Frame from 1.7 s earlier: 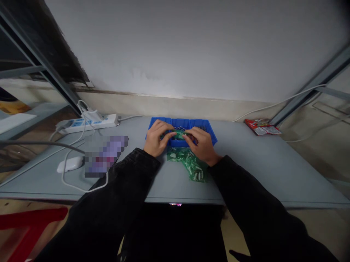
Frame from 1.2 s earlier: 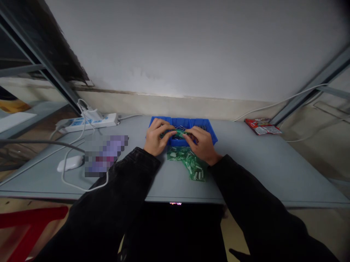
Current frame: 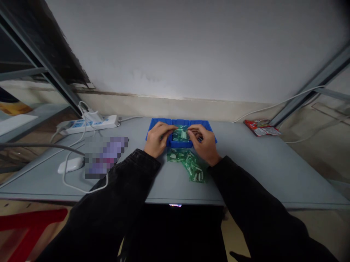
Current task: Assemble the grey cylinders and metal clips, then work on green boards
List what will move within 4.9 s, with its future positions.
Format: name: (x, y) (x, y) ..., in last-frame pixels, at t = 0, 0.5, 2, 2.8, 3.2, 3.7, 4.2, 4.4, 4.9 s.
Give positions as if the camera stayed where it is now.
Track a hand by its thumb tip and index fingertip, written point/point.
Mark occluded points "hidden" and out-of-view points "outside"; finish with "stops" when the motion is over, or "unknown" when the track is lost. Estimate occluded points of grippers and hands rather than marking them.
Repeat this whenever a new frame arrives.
left hand: (173, 131)/(178, 129) (174, 132)/(177, 130) (174, 132)/(176, 133) (177, 134)/(173, 136) (176, 133)/(175, 134) (177, 134)/(176, 133) (175, 132)/(175, 132) (175, 133)/(180, 129) (179, 135)/(178, 133)

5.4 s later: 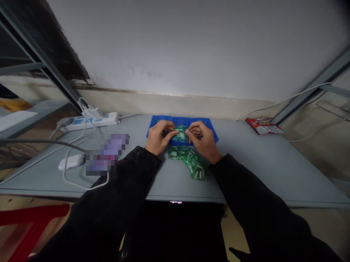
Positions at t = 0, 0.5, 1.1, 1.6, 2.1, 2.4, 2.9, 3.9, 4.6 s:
right hand: (187, 132)/(189, 130) (188, 133)/(185, 128) (186, 132)/(188, 135) (186, 132)/(189, 136) (186, 132)/(188, 135) (186, 132)/(189, 137) (186, 134)/(189, 139) stops

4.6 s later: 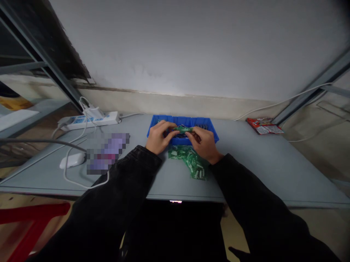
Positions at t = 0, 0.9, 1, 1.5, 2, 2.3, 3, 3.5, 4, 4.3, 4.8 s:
left hand: (179, 132)/(177, 129) (179, 132)/(179, 128) (179, 132)/(179, 128) (180, 134)/(180, 132) (177, 133)/(181, 134) (179, 134)/(181, 134) (179, 132)/(178, 132) (179, 134)/(178, 134) (180, 133)/(179, 134) (183, 137)/(181, 132) (184, 139)/(179, 137)
right hand: (187, 133)/(191, 140) (187, 134)/(189, 138) (187, 134)/(188, 138) (184, 137)/(184, 133) (184, 138)/(181, 133) (185, 136)/(183, 133) (184, 137)/(183, 133) (184, 137)/(183, 135) (184, 136)/(184, 134) (187, 134)/(187, 136) (184, 136)/(184, 140)

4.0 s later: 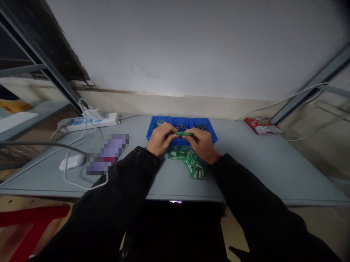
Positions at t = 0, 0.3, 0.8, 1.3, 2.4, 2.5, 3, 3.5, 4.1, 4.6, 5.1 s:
left hand: (179, 134)/(178, 135) (182, 138)/(180, 132) (183, 139)/(178, 138) (183, 138)/(176, 140) (181, 137)/(178, 139) (181, 136)/(178, 139) (181, 136)/(178, 134) (181, 135)/(178, 134) (180, 135)/(179, 134) (177, 131)/(175, 126) (174, 129)/(179, 126)
right hand: (183, 137)/(183, 135) (186, 134)/(185, 137) (183, 137)/(183, 140) (184, 136)/(185, 141) (184, 136)/(185, 141) (184, 136)/(185, 141) (184, 136)/(185, 140) (185, 135)/(183, 135) (184, 136)/(184, 137) (190, 131)/(184, 130) (190, 133)/(185, 124)

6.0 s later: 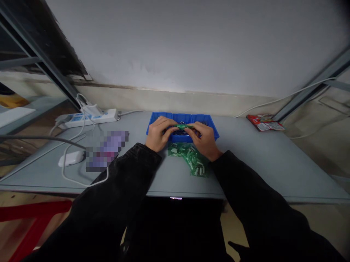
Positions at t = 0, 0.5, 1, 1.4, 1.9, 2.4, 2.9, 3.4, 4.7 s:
left hand: (178, 128)/(179, 127) (176, 126)/(175, 127) (176, 125)/(176, 123) (170, 123)/(179, 123) (174, 126)/(180, 122) (175, 126)/(180, 123) (177, 128)/(181, 125) (176, 128)/(181, 126) (181, 130)/(181, 126)
right hand: (186, 129)/(184, 129) (188, 129)/(187, 120) (190, 129)/(185, 124) (189, 130)/(184, 126) (190, 130)/(184, 125) (187, 131)/(184, 126) (187, 130)/(184, 127) stops

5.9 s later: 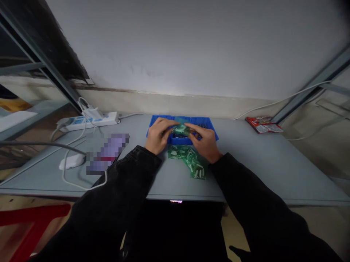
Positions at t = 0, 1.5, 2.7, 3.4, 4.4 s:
small green plastic bag of parts: (181, 127) (161, 126) (157, 124) stops
small green plastic bag of parts: (176, 152) (177, 150) (183, 126) (183, 131) (183, 133)
left hand: (175, 128)/(179, 127) (168, 122)/(172, 119) (180, 133)/(177, 125) (180, 132)/(179, 130) (182, 134)/(181, 133)
right hand: (189, 132)/(184, 127) (176, 148)/(176, 150) (190, 129)/(189, 126) (188, 130)/(187, 131) (185, 134)/(184, 135)

